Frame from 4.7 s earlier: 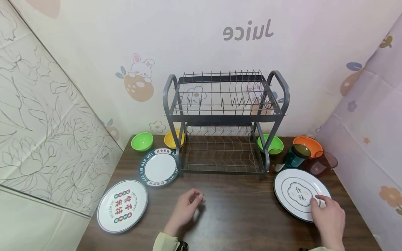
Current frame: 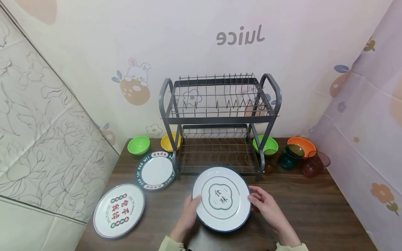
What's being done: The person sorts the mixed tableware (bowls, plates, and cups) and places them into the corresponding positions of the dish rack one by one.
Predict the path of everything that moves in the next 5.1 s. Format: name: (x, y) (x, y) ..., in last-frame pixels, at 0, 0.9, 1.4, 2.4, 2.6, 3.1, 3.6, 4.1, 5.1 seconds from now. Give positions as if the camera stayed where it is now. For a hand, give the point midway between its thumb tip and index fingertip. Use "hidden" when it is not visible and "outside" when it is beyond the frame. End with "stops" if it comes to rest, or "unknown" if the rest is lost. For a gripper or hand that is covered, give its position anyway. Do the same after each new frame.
white plate with black flower outline and characters: (221, 198) (205, 188) (192, 181) (162, 152) (161, 145) (148, 117) (139, 88) (147, 70) (172, 72)
left hand: (207, 192) (192, 185) (177, 179) (142, 157) (141, 149) (124, 124) (117, 99) (132, 78) (166, 64)
right hand: (254, 192) (280, 182) (297, 184) (284, 189) (273, 192) (250, 204) (252, 203) (288, 191) (308, 192)

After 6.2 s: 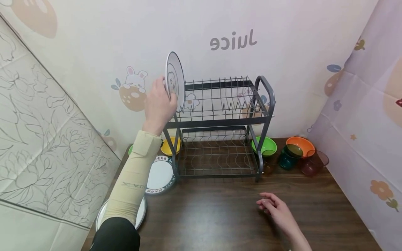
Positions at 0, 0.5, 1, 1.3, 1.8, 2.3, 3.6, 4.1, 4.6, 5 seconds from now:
white plate with red characters: (121, 215) (121, 215) (121, 215) (121, 215) (121, 215) (121, 215) (127, 217) (128, 220) (134, 225) (148, 225)
left hand: (174, 84) (169, 87) (166, 103) (150, 130) (134, 168) (117, 192) (110, 219) (109, 222) (116, 222) (131, 219)
right hand: (270, 198) (272, 199) (294, 195) (299, 196) (290, 199) (270, 203) (269, 205) (278, 201) (284, 201) (264, 207)

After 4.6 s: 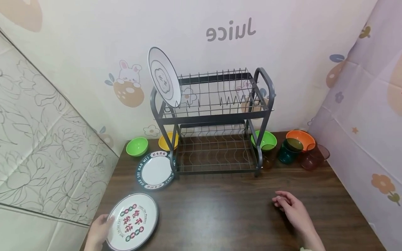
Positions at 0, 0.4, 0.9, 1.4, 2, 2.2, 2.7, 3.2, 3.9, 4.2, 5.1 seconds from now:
white plate with red characters: (132, 222) (146, 222) (162, 216) (184, 212) (204, 211) (209, 211) (216, 210) (224, 204) (248, 191) (252, 190) (246, 177)
left hand: (116, 218) (131, 215) (149, 207) (171, 200) (191, 197) (195, 196) (201, 196) (198, 196) (178, 195) (179, 194) (200, 201)
right hand: (284, 195) (263, 201) (257, 203) (243, 207) (235, 208) (236, 208) (243, 206) (253, 201) (278, 193) (282, 187) (280, 166)

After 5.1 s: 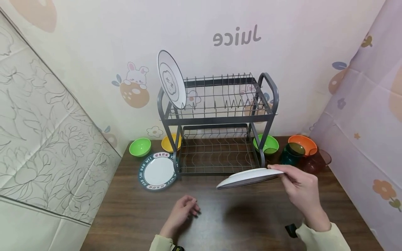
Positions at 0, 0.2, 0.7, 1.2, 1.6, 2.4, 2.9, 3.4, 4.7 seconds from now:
white plate with red characters: (250, 178) (252, 167) (252, 140) (239, 119) (235, 102) (206, 87) (201, 83) (201, 82) (190, 79)
left hand: (202, 203) (204, 205) (200, 202) (189, 201) (187, 202) (190, 203) (200, 205) (204, 206) (183, 200)
right hand: (283, 169) (288, 156) (292, 123) (273, 100) (269, 80) (230, 65) (215, 62) (204, 76) (192, 89)

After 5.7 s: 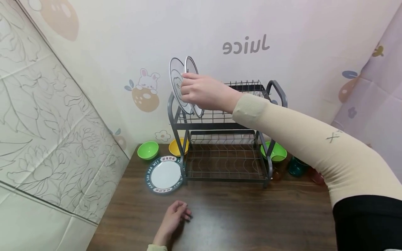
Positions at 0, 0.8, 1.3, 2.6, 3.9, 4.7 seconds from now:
left hand: (193, 207) (194, 207) (193, 207) (180, 202) (154, 191) (154, 191)
right hand: (196, 93) (193, 96) (194, 95) (224, 152) (289, 200) (293, 202)

